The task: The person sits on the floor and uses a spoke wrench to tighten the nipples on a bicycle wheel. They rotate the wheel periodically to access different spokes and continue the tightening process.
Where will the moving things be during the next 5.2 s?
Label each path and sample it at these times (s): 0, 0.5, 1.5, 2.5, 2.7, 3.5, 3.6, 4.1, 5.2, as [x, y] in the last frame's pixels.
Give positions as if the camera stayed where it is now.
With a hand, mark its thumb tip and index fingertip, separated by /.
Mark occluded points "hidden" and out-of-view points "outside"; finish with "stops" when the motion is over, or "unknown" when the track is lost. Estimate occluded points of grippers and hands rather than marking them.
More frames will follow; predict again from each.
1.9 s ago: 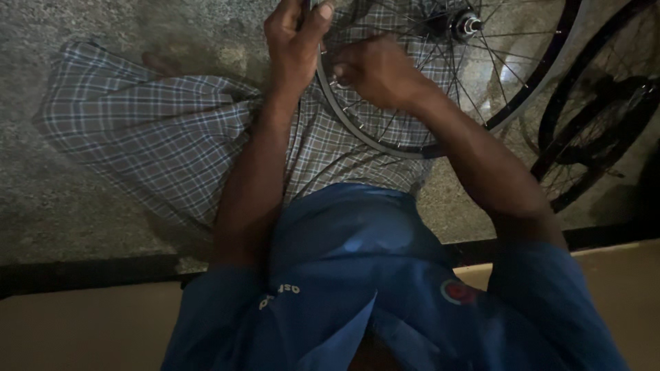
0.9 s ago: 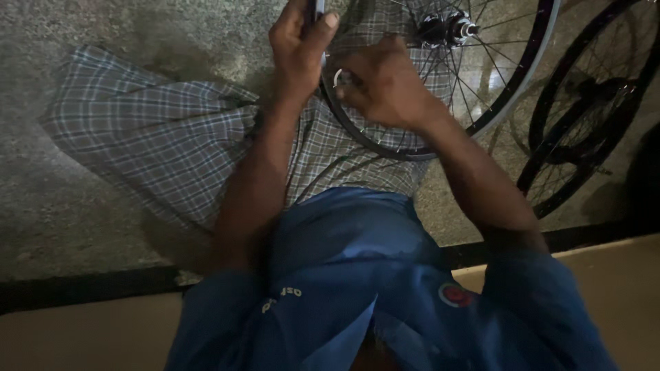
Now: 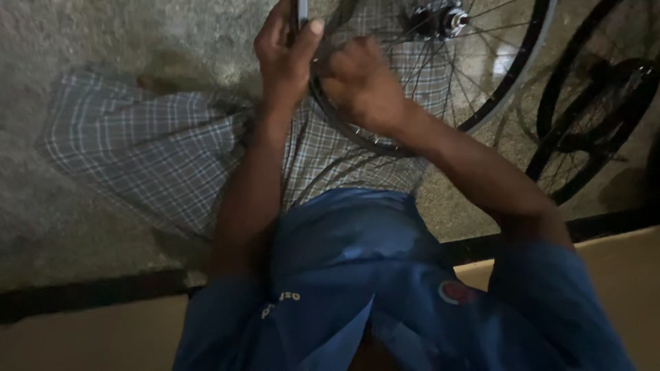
round metal spoke wrench: [324, 70] [352, 76] [340, 77] [335, 102] [333, 103] [338, 98] [338, 94] hidden [334, 110]
left hand: [315, 24]/outside [321, 23]/[317, 13] [305, 19]/[307, 23] [307, 20]/[309, 25] [305, 23]/[305, 20] [286, 4]/[301, 24] [282, 8]/[292, 9] [290, 8]/[297, 4] [294, 9]/[300, 11]
right hand: [336, 97]/[333, 87] [350, 85]/[348, 75] [351, 88]/[346, 81] [336, 104]/[333, 96] [338, 109]/[334, 97] [349, 100]/[342, 97] [346, 106]/[345, 102] [324, 102]/[331, 94] [334, 118]/[331, 94]

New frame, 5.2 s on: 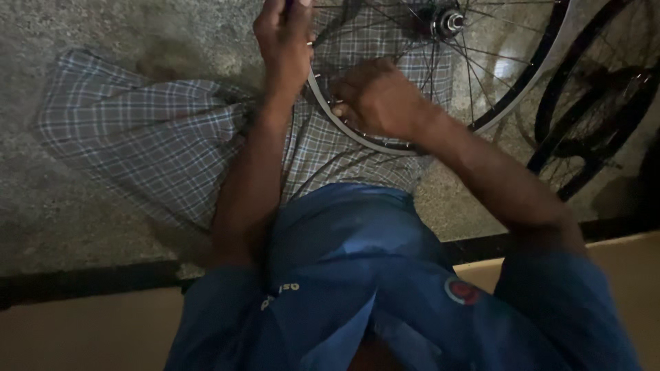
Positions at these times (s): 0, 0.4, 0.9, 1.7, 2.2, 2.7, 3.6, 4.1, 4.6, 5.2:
bicycle wheel with silver-edged rim: [438, 22] [441, 20] [440, 22] [441, 21] [437, 18] [447, 13] [442, 11] [433, 14] [422, 19] [426, 19]
round metal spoke wrench: [338, 104] [345, 99] [341, 81] [360, 61] [299, 46] [261, 38] [357, 39] [365, 45] [335, 79] [341, 83]
left hand: outside/[308, 1] [307, 3]/[314, 9] outside/[305, 17] [314, 4]/[314, 18] outside/[284, 11] [236, 5]/[235, 5] [348, 41]/[347, 29] outside [315, 4]/[313, 19] [323, 4]/[322, 18]
right hand: [337, 112]/[336, 88] [346, 104]/[340, 90] [357, 88]/[340, 74] [373, 72]/[365, 66] [360, 78]/[355, 74] [358, 75]/[353, 74] [359, 50]/[361, 35] [365, 57]/[364, 48] [340, 79]/[335, 71] [342, 92]/[342, 71]

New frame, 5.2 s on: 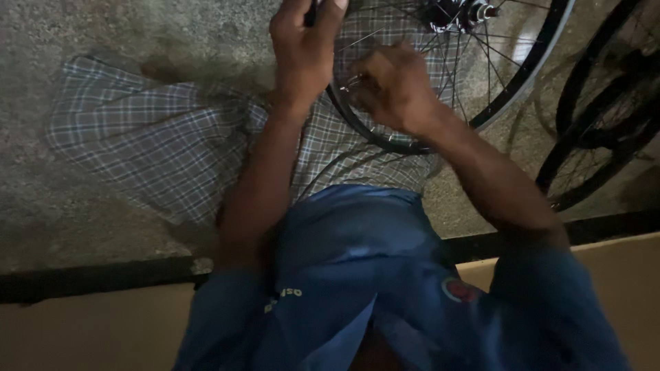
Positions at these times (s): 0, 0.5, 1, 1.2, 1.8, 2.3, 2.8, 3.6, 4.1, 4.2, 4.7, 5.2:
round metal spoke wrench: [355, 82] [383, 61] [350, 84] [344, 83] [342, 88] [329, 69] [346, 81] [356, 49] [337, 79] [337, 78] [340, 77] [368, 66]
left hand: outside/[336, 14] outside/[337, 9] outside outside outside [302, 0]/outside outside [309, 7]/outside [316, 3]/[316, 5] [316, 4]/[317, 8] [318, 5]/[318, 6] [319, 7]/[321, 0]
right hand: [356, 91]/[356, 70] [371, 78]/[391, 72] [350, 75]/[345, 65] [344, 87]/[339, 71] [346, 93]/[337, 82] [346, 86]/[341, 77] [357, 99]/[343, 83] [363, 55]/[357, 45] [350, 85]/[330, 66] [351, 83]/[332, 65] [346, 81]/[339, 67] [362, 73]/[366, 70]

